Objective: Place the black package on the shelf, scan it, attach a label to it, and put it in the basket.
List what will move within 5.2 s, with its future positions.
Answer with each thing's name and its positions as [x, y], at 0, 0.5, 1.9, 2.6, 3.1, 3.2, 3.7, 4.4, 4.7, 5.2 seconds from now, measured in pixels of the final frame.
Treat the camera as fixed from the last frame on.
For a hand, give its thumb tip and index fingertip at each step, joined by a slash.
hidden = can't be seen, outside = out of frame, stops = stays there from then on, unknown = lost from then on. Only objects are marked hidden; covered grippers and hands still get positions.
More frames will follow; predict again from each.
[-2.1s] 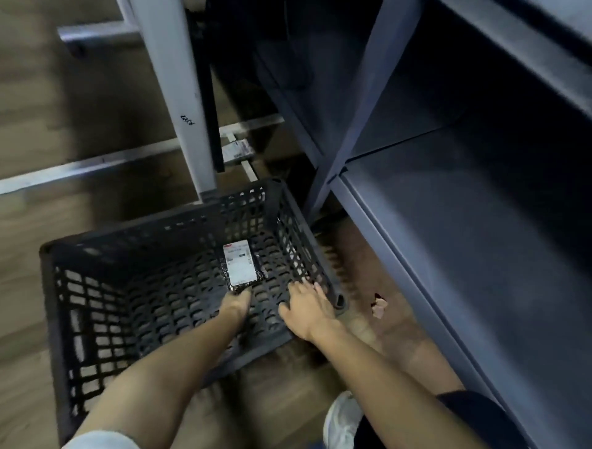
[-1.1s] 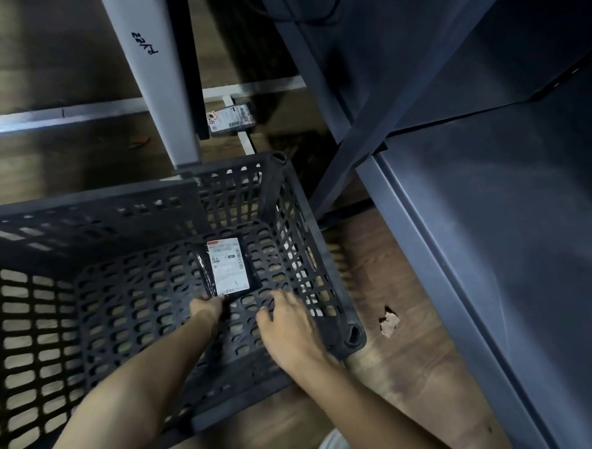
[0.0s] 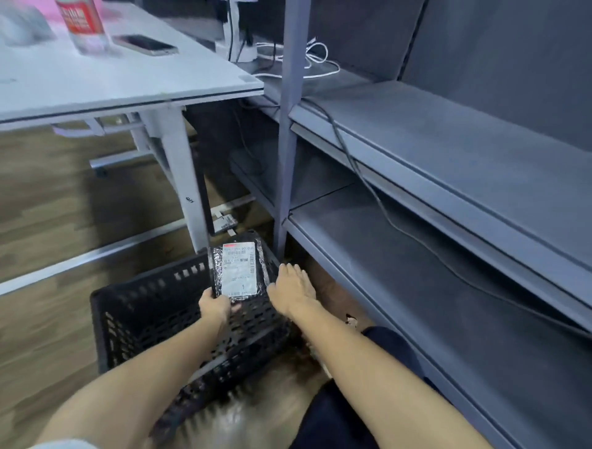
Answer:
black package with white shipping label: [239, 269] [254, 153] outside outside outside outside hidden hidden hidden outside
left hand: [221, 302]/[210, 290] [234, 205]/[220, 180] outside outside outside outside outside outside outside outside
right hand: [273, 280]/[284, 260] [340, 182]/[354, 159] outside outside outside outside outside outside outside outside

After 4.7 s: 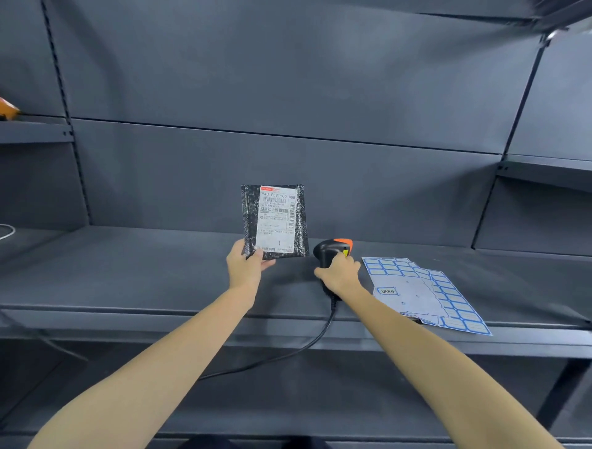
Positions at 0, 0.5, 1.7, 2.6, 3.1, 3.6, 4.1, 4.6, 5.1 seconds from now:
black package with white shipping label: [275, 220] [270, 260] [273, 275] stops
partly used sheet of blue-bordered labels: [401, 286] [401, 286] [407, 260] [299, 263] [296, 266] [262, 255] [221, 267] [221, 269] [235, 263]
small blue-bordered sticker with writing: [387, 291] [387, 291] [395, 280] [289, 262] [287, 265] [307, 231] [287, 267] [281, 275] [283, 276]
left hand: [258, 253]/[259, 240] [246, 266]/[248, 266] [268, 256]/[265, 243] [280, 239]/[289, 238] [277, 242]/[286, 244] [235, 239]/[244, 232] [191, 250]/[199, 238] [195, 252]/[202, 240] [208, 247]/[214, 234]
right hand: [319, 270]/[335, 265] [381, 264]/[389, 264] [418, 260]/[423, 257] [292, 258]/[290, 241] [295, 257]/[292, 258] [309, 228]/[309, 230] [288, 267]/[291, 262] [287, 275]/[284, 267] [284, 243]/[279, 251]

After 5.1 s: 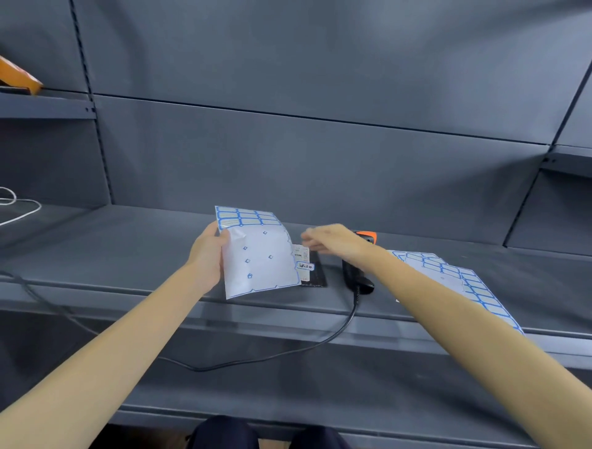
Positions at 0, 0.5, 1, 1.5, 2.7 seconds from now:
black package with white shipping label: [302, 265] [302, 265] [309, 266] [315, 237] outside
partly used sheet of blue-bordered labels: [256, 251] [352, 233] [435, 280] [431, 285] [431, 285]
small blue-bordered sticker with writing: [304, 266] [304, 266] [305, 266] [312, 236] outside
left hand: [229, 233]/[236, 219] [276, 229]/[262, 217] [275, 262]/[268, 248] [288, 236]/[265, 216] [576, 446]/[579, 405]
right hand: [307, 233]/[301, 240] [363, 213]/[369, 205] [452, 274]/[464, 267] [437, 260]/[446, 256] outside

